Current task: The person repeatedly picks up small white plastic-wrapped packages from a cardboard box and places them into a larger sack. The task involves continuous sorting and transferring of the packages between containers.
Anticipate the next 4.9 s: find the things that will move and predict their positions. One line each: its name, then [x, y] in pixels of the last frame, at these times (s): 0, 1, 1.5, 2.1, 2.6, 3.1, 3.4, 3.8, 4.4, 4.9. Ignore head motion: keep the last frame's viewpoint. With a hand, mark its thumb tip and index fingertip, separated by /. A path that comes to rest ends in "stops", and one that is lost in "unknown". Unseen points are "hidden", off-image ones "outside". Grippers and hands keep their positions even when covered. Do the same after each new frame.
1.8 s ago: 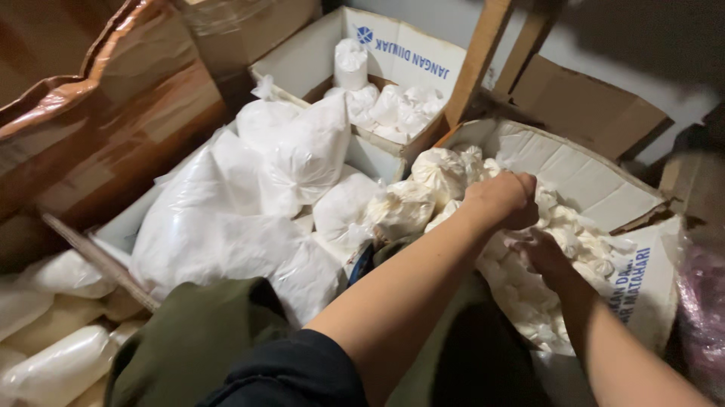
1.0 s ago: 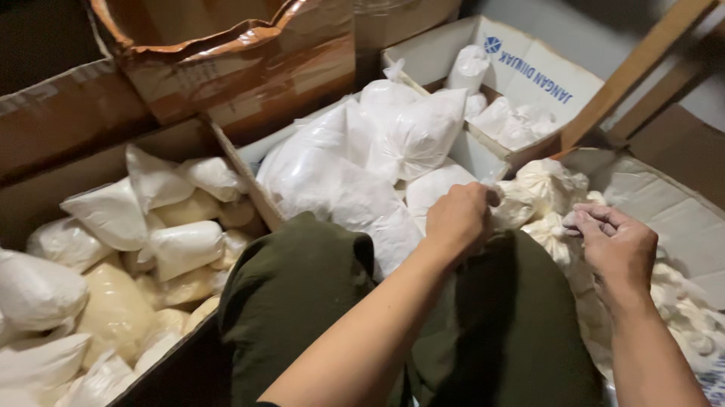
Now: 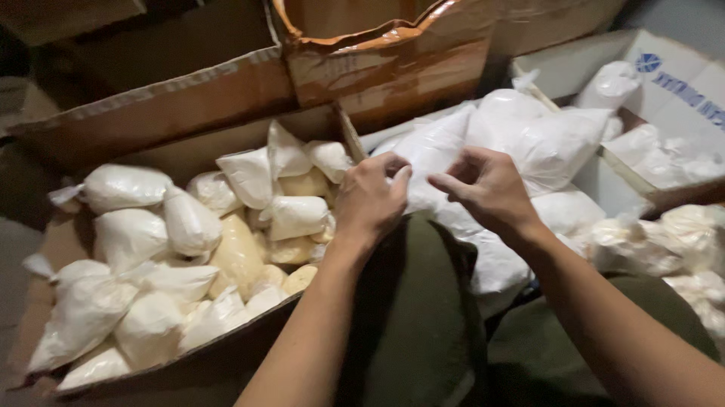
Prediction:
small knotted bag of white powder: [217, 319] [221, 299] [199, 293] [227, 259] [248, 164] [330, 157] [433, 182] [668, 193] outside outside
left hand: [409, 168]/[408, 165] [200, 299]/[194, 287] [154, 271]/[148, 272] [181, 262]/[176, 271] [197, 164]/[225, 161] [297, 137]/[287, 168] [403, 157]/[345, 197] [592, 147]/[536, 153] outside outside
right hand: [434, 178]/[451, 186] [207, 301]/[230, 275] [207, 295]/[214, 295] [222, 232]/[229, 230] [230, 133]/[243, 143] [324, 152]/[334, 135] [416, 194]/[418, 176] [591, 211]/[578, 171] outside outside

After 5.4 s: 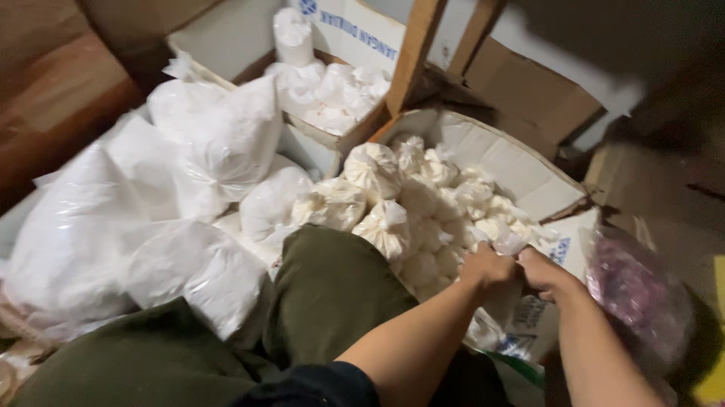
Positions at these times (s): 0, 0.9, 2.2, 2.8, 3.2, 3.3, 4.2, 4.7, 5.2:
small knotted bag of white powder: [506, 283] [483, 317] [486, 317] [471, 313] [471, 313] [471, 313] hidden hidden hidden
left hand: [512, 265]/[495, 253] [484, 302]/[487, 303] [479, 322]/[475, 320] [476, 252]/[458, 243] [466, 227]/[460, 219] [457, 219]/[454, 212] [63, 346]/[72, 313] outside outside
right hand: [506, 259]/[496, 251] [502, 328]/[495, 313] [474, 328]/[470, 314] [464, 263]/[464, 273] [455, 228]/[450, 233] [449, 216]/[440, 215] [143, 297]/[140, 276] outside outside

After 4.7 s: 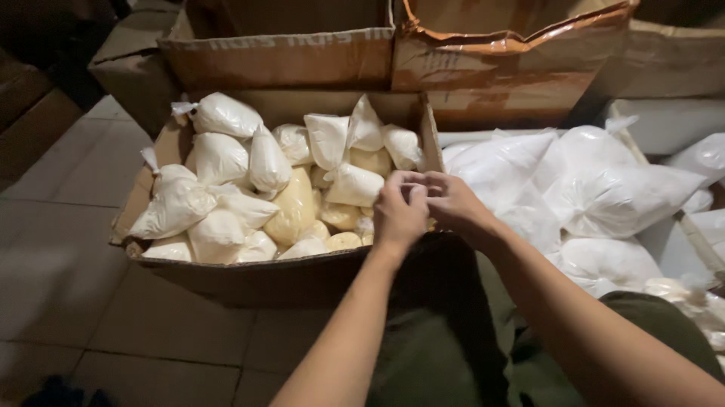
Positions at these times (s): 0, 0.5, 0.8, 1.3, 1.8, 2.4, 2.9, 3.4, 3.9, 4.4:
small knotted bag of white powder: [356, 185] [356, 185] [356, 185] [359, 192] [361, 202] [382, 171] [438, 208] [521, 229] [670, 290] outside
left hand: [417, 187]/[418, 181] [321, 213]/[314, 204] [333, 194]/[322, 189] [347, 193]/[340, 203] [342, 184]/[349, 196] [361, 144]/[374, 152] [412, 165]/[430, 170] [493, 171]/[521, 198] outside outside
right hand: [414, 198]/[408, 188] [331, 203]/[334, 195] [336, 192]/[340, 185] [351, 198]/[367, 168] [351, 200]/[359, 201] [388, 169]/[388, 171] [458, 187]/[448, 191] [612, 188]/[601, 196] outside outside

